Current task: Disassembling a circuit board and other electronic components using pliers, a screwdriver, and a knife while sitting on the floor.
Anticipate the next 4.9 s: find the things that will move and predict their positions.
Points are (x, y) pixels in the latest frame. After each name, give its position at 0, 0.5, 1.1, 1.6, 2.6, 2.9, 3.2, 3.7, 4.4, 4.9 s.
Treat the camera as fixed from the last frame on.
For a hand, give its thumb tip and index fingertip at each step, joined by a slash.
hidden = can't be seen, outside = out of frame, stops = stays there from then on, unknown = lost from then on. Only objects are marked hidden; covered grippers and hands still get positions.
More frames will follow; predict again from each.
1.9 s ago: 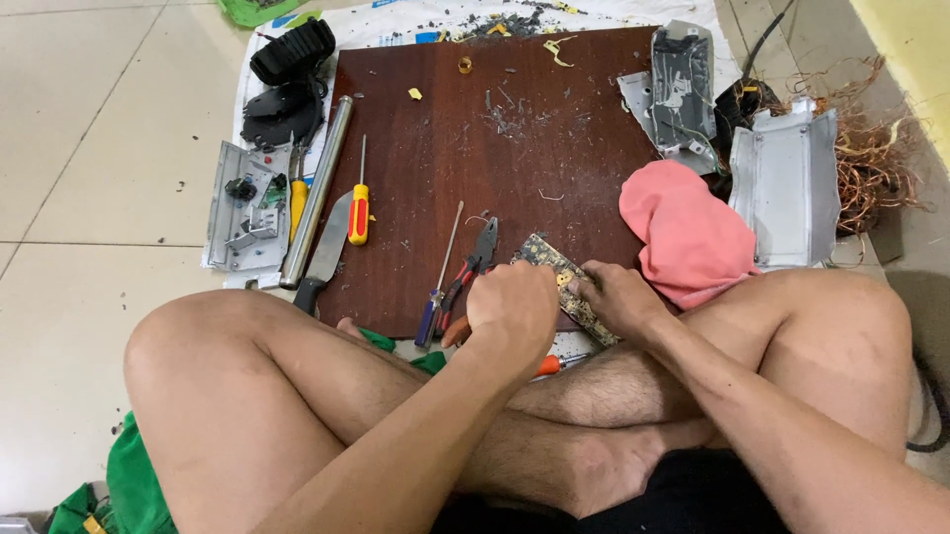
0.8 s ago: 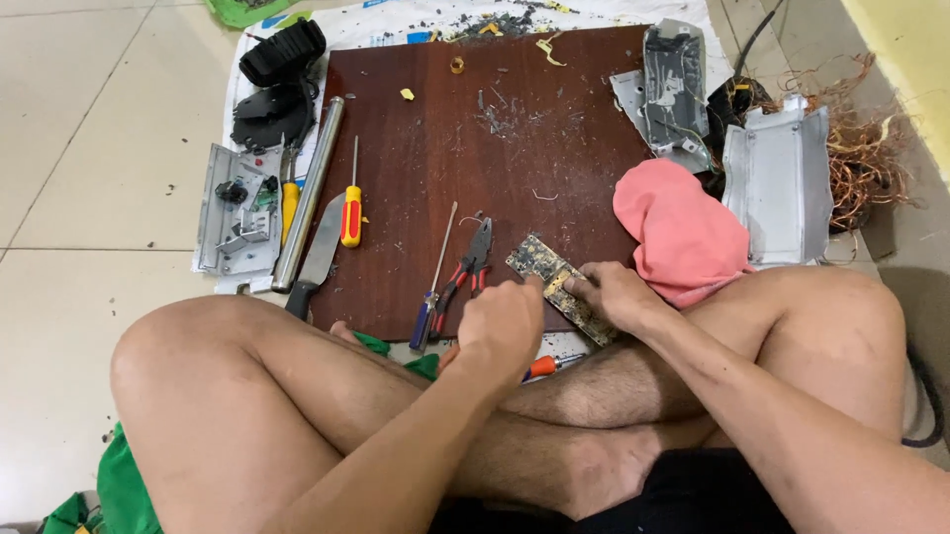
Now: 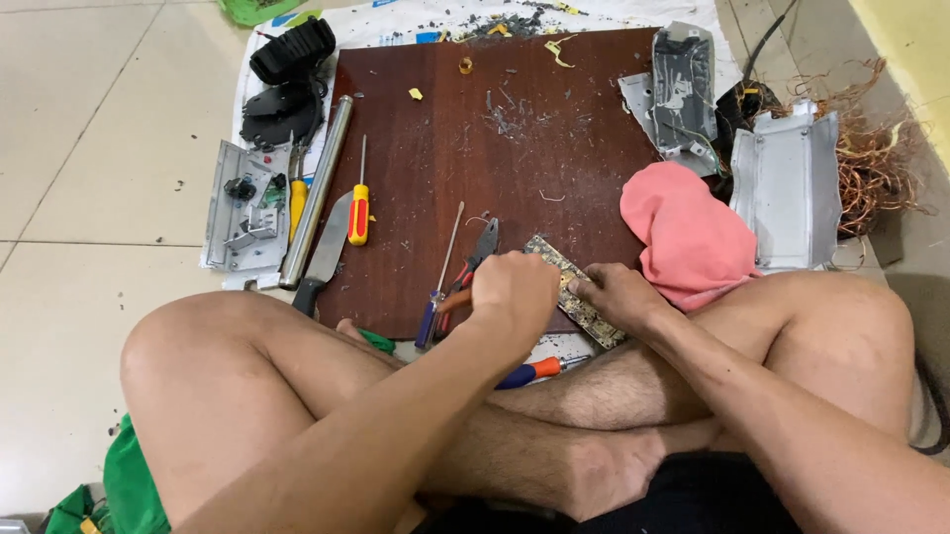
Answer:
knife with brown wooden handle: (465, 298) (451, 301) (444, 318) (447, 309) (459, 293) (451, 310) (455, 341) (460, 329) (454, 337) (447, 335)
left hand: (520, 290)/(530, 298) (534, 277)/(505, 281) (541, 272)/(509, 276) (529, 269)/(509, 273) (519, 281)/(523, 294) (513, 290)/(517, 296) (520, 302)/(523, 305) (522, 300)/(524, 312) (513, 303)/(516, 311) (508, 300)/(513, 305)

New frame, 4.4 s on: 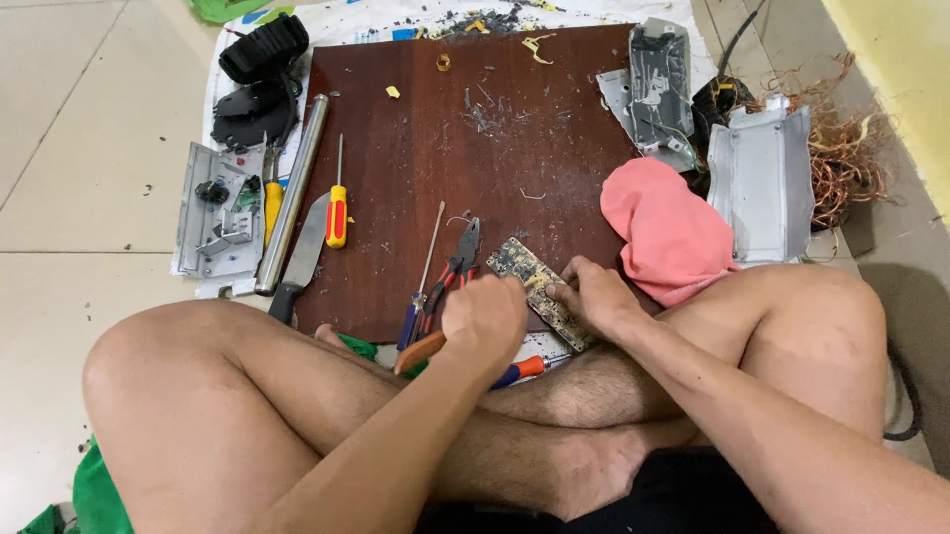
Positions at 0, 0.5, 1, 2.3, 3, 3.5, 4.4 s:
small rectangular circuit board: (540, 292) (542, 293) (543, 293) (537, 298) (527, 308) (531, 283) (530, 280)
knife with brown wooden handle: (435, 343) (428, 340) (438, 339) (388, 333) (380, 322) (394, 301) (420, 320)
left hand: (493, 306)/(497, 314) (488, 303)/(494, 308) (498, 303)/(505, 312) (462, 286)/(463, 291) (456, 297)/(459, 291) (463, 286)/(481, 284) (498, 311)/(497, 315)
right hand: (551, 295)/(563, 289) (549, 295)/(563, 289) (551, 294)/(566, 288) (540, 324)/(549, 269) (567, 330)/(540, 288) (546, 331)/(533, 265) (540, 331)/(534, 278)

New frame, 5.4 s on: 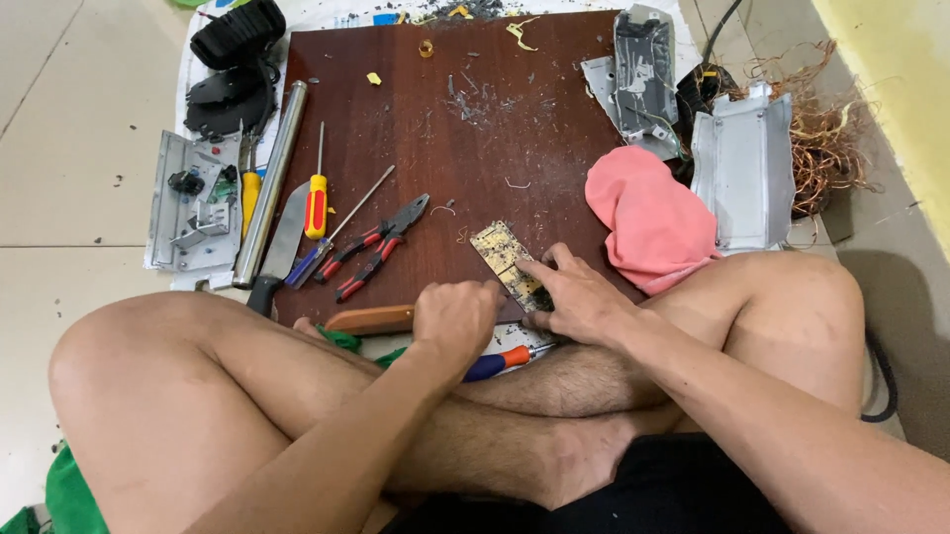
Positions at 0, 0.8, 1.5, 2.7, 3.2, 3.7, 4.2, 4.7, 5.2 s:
knife with brown wooden handle: (405, 314) (410, 323) (412, 318) (403, 301) (408, 308) (408, 316) (410, 313) (413, 318) (417, 295)

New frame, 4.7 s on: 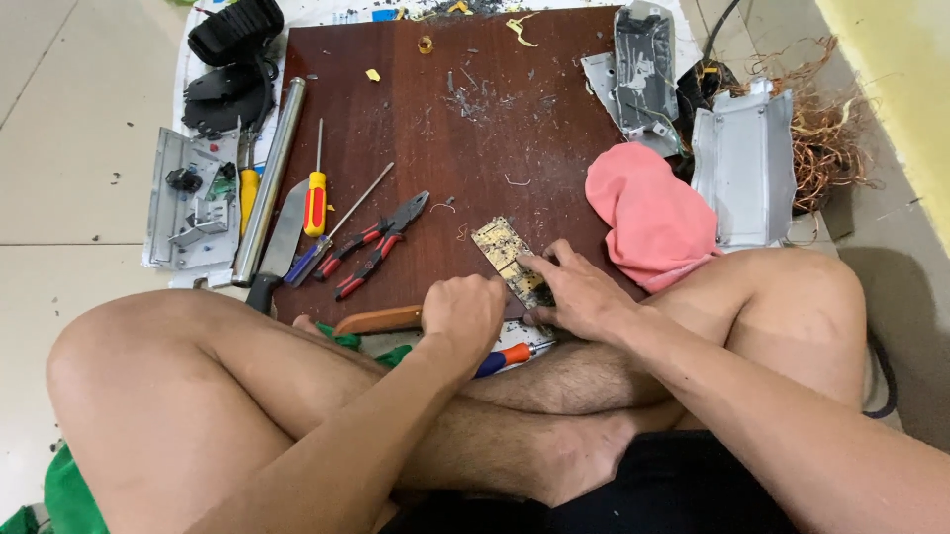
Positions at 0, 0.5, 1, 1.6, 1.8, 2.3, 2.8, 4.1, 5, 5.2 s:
small rectangular circuit board: (517, 267) (515, 270) (517, 270) (518, 271) (521, 285) (515, 293) (515, 293) (510, 268) (512, 262) (518, 262)
knife with brown wooden handle: (413, 316) (416, 293) (416, 304) (417, 258) (416, 239) (407, 269) (405, 286) (431, 340) (451, 369) hidden
left hand: (481, 303)/(484, 305) (485, 299)/(491, 306) (477, 298)/(483, 305) (485, 260)/(488, 275) (479, 261)/(478, 273) (478, 288)/(480, 295) (477, 292)/(481, 300) (493, 300)/(491, 309) (513, 299)/(508, 308) (511, 298)/(506, 307)
right hand: (524, 320)/(524, 267) (526, 324)/(522, 266) (536, 321)/(536, 261) (541, 318)/(540, 269) (541, 321)/(530, 270) (549, 315)/(524, 278) (547, 315)/(524, 278) (539, 309)/(534, 270) (535, 310)/(544, 274) (537, 309)/(550, 271)

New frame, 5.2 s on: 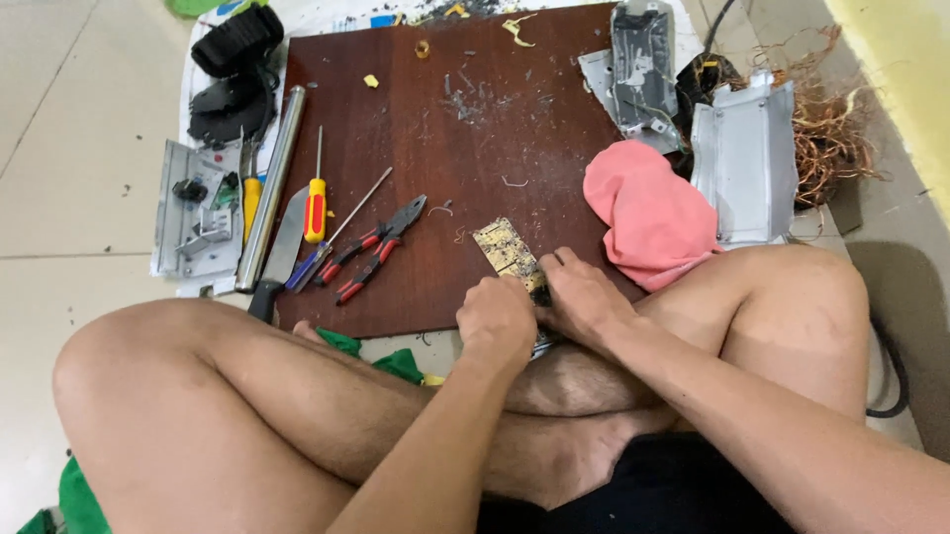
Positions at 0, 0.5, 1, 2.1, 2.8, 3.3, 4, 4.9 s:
knife with brown wooden handle: hidden hidden hidden (442, 357) (453, 343) (445, 312) (430, 312) (441, 315)
left hand: (511, 303)/(506, 311) (511, 298)/(509, 310) (517, 298)/(515, 310) (500, 304)/(501, 308) (516, 296)/(517, 303) (504, 276)/(506, 285) (513, 275)/(504, 280) (518, 293)/(517, 303)
right hand: (538, 312)/(551, 274) (540, 311)/(550, 274) (552, 301)/(552, 278) (543, 312)/(559, 279) (564, 301)/(562, 294) (556, 308)/(557, 293) (541, 317)/(559, 285) (545, 315)/(550, 286)

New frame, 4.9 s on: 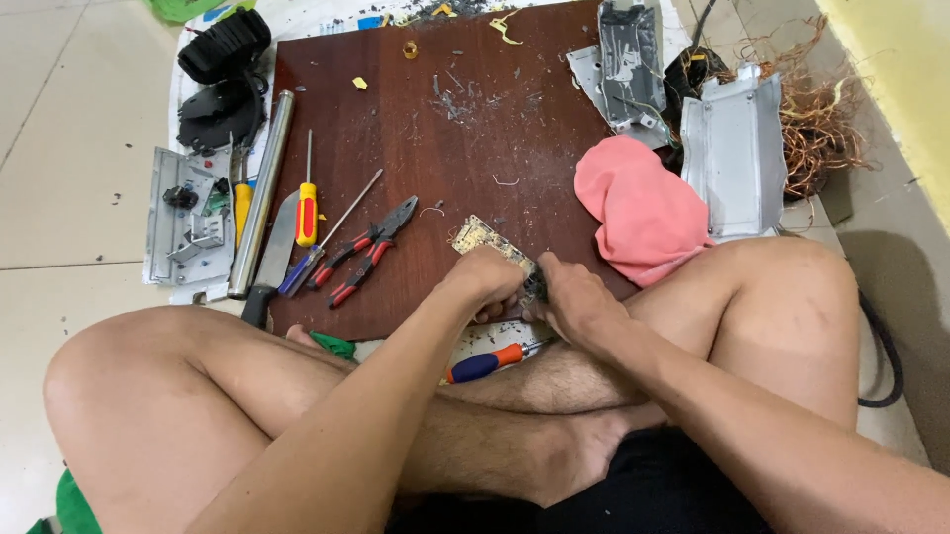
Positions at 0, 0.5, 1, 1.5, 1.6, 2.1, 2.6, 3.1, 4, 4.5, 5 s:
small rectangular circuit board: (506, 257) (494, 268) (508, 263) (505, 265) (505, 265) (506, 265) (508, 250) (505, 254) (494, 265) (496, 271) (498, 275)
knife with brown wooden handle: (436, 315) (442, 316) (380, 328) (397, 338) (399, 340) (407, 338) stops
left hand: (513, 291)/(511, 302) (515, 285)/(515, 293) (477, 273)/(462, 277) (474, 307)/(469, 308) (478, 307)/(469, 307) (478, 305)/(476, 306) (497, 281)/(478, 289) (501, 275)/(487, 284) (478, 298)/(482, 286) (485, 290)/(477, 301) (479, 294)/(478, 301)
right hand: (539, 312)/(544, 284) (536, 306)/(539, 286) (530, 307)/(541, 275) (523, 308)/(538, 269) (522, 309)/(538, 271) (525, 308)/(540, 270) (539, 271)/(539, 270) (535, 270)/(532, 268) (524, 282)/(515, 270) (527, 286)/(526, 269) (524, 289)/(525, 274)

